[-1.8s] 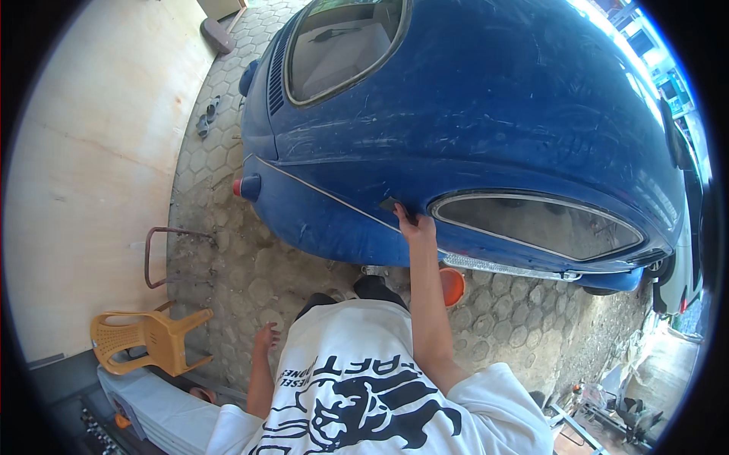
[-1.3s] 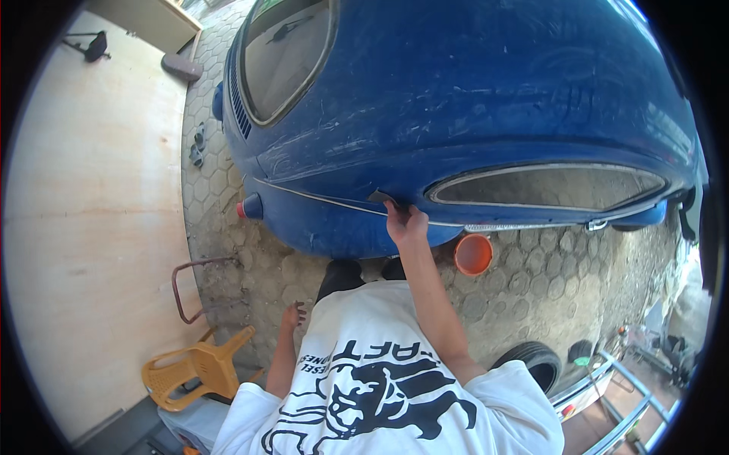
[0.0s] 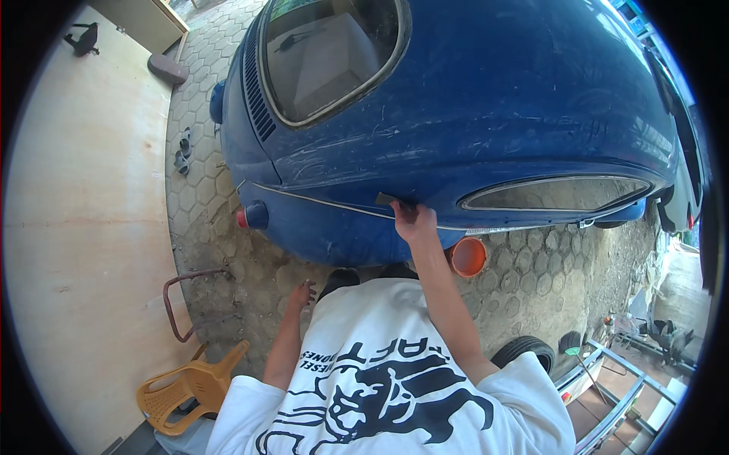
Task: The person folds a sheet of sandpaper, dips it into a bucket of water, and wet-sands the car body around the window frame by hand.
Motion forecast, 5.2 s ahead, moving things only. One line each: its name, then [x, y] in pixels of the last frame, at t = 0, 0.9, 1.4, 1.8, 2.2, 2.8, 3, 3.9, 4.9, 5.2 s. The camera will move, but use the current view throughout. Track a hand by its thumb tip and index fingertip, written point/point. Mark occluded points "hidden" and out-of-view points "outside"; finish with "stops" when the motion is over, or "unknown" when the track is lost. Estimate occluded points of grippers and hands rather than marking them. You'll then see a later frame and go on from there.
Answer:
gray sandpaper sheet: [388, 201] [501, 187] [492, 176] [526, 169] [536, 167] [520, 179] [531, 177] [462, 187] [431, 187] [423, 189]
left hand: [308, 280]/[313, 283] [301, 270]/[307, 273] [307, 223]/[317, 225] [368, 170]/[375, 157] [411, 166]/[419, 143] [408, 166]/[416, 144] [406, 167]/[416, 145] [393, 160]/[408, 142] [400, 183]/[404, 170] [404, 194]/[404, 185]
right hand: [419, 201]/[407, 192] [498, 185]/[507, 175] [467, 170]/[495, 162] [499, 165]/[525, 162] [515, 167]/[541, 163] [495, 174]/[517, 167] [518, 173]/[540, 168] [433, 185]/[459, 172] [413, 205]/[425, 183] [440, 194]/[448, 190]

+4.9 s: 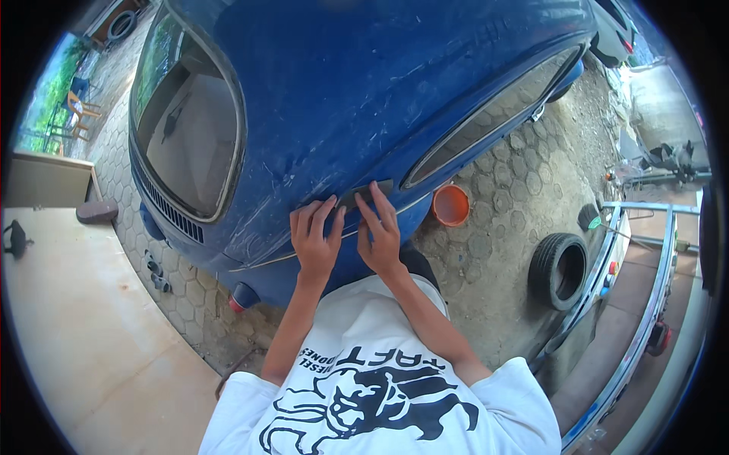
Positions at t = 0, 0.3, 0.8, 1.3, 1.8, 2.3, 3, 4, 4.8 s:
gray sandpaper sheet: [364, 195] [359, 201] [346, 206] [346, 205] [293, 242] [286, 246] [269, 256] [272, 265] [281, 252]
left hand: [335, 211]/[329, 198] [345, 218]/[338, 212] [330, 216]/[325, 221] [364, 187]/[329, 210] [304, 233]/[298, 237] [290, 241]/[282, 247] [274, 255]/[268, 255] [280, 258]/[264, 264] [283, 253]/[274, 255]
right hand: [360, 219]/[357, 194] [378, 194]/[383, 187] [376, 179]/[380, 168] [420, 83]/[425, 83] [409, 111]/[408, 114] [409, 90]/[410, 94] [431, 75]/[437, 72] [379, 124]/[391, 119] [354, 199]/[345, 200]

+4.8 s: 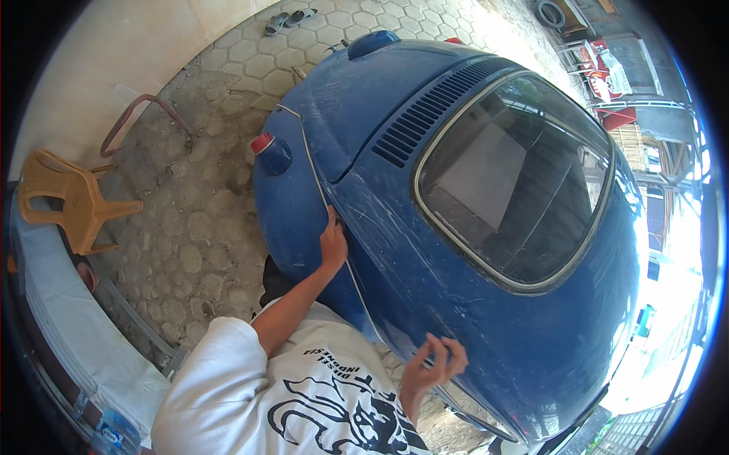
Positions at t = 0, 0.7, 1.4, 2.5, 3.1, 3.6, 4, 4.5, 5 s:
gray sandpaper sheet: [336, 217] [310, 209] [317, 192] [365, 264] [408, 345] [347, 390] [316, 380] [340, 338] [342, 316]
left hand: [337, 221]/[330, 205] [304, 206]/[301, 205] [325, 198]/[326, 198] [375, 282]/[371, 270] [397, 351]/[400, 337] [354, 391]/[350, 386] [326, 348]/[322, 344] [303, 295]/[299, 292] [302, 313]/[299, 312]
right hand: [431, 343]/[432, 338] [510, 377]/[511, 373] [506, 374]/[505, 370] [440, 369]/[443, 370] [373, 395]/[383, 391] [343, 399]/[344, 388] [317, 382]/[315, 378] [336, 340]/[336, 338] [337, 321]/[337, 319]

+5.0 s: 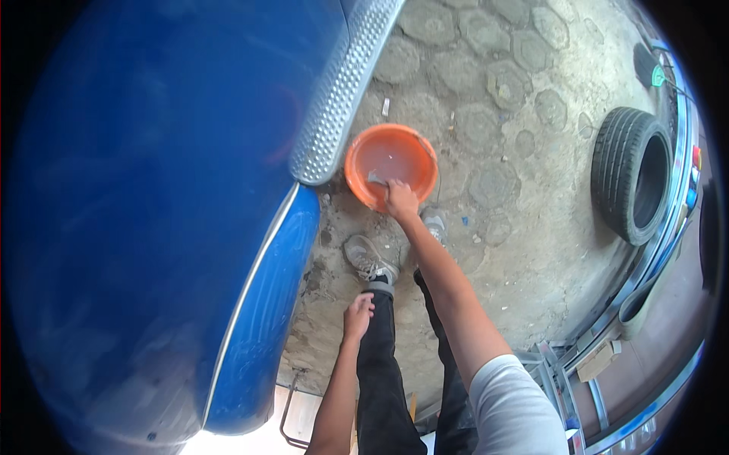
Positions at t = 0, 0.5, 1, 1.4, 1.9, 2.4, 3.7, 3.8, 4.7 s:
gray sandpaper sheet: [377, 181] [455, 209] [359, 46] hidden hidden hidden hidden hidden hidden
left hand: [367, 299]/[372, 295] [361, 330]/[365, 321] outside unknown
right hand: [388, 190]/[388, 183] [445, 215]/[446, 204] [363, 41]/[356, 45] unknown

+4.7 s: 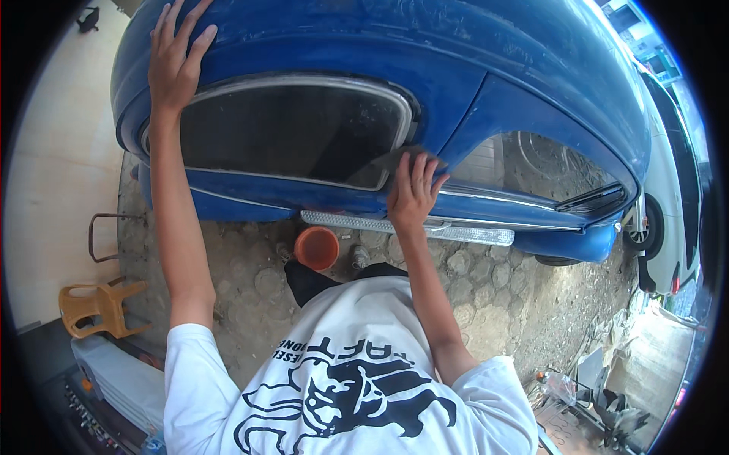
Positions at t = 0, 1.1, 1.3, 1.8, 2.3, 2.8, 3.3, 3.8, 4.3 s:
gray sandpaper sheet: [412, 162] [385, 184] [392, 182] [380, 198] [385, 200] [374, 204] [384, 207] [382, 208] [390, 193]
left hand: [209, 30]/outside [371, 188]/[364, 181] [374, 188]/[366, 183] [367, 199]/[358, 196] [372, 195]/[367, 193] [359, 201]/[357, 197] [264, 200]/[265, 199] [255, 194]/[258, 194] [248, 189]/[252, 192]
right hand: [399, 181]/[396, 158] [384, 208]/[381, 185] [383, 205]/[386, 180] [376, 225]/[373, 200] [379, 224]/[386, 197] [359, 213]/[386, 197] [385, 206]/[393, 211] [389, 201]/[392, 211] [396, 186]/[403, 199]

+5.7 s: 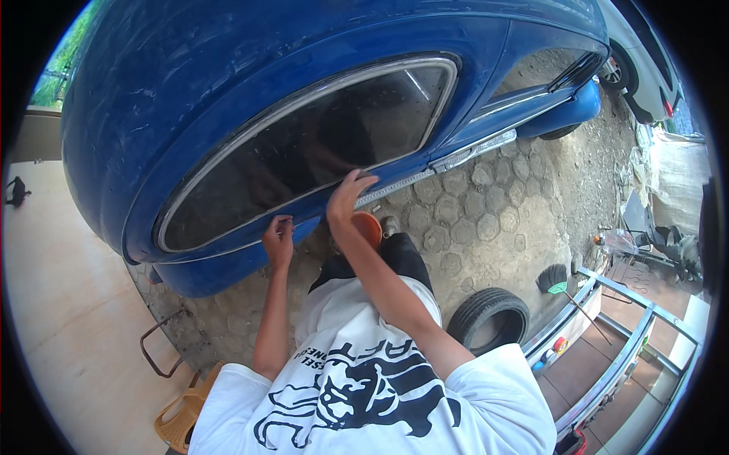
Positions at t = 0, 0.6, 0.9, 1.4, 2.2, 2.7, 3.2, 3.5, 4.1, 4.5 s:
gray sandpaper sheet: hidden hidden hidden hidden hidden [334, 186] [338, 180] [344, 176] [355, 168] [362, 163]
left hand: [287, 219]/[290, 218] [239, 240]/[240, 227] [249, 243]/[252, 228] [251, 242]/[259, 230] [252, 241]/[261, 233] [259, 233]/[270, 223] [260, 234]/[271, 226] [260, 234]/[271, 227] [264, 237]/[272, 232] [261, 235]/[269, 232]
right hand: [363, 168]/[378, 177] [353, 170]/[378, 169] [312, 196]/[343, 189] [292, 203]/[322, 199] [282, 204]/[311, 196] [325, 189]/[351, 184] [336, 181]/[363, 178] [356, 170]/[378, 171] [386, 161]/[396, 167] [372, 161]/[384, 167]

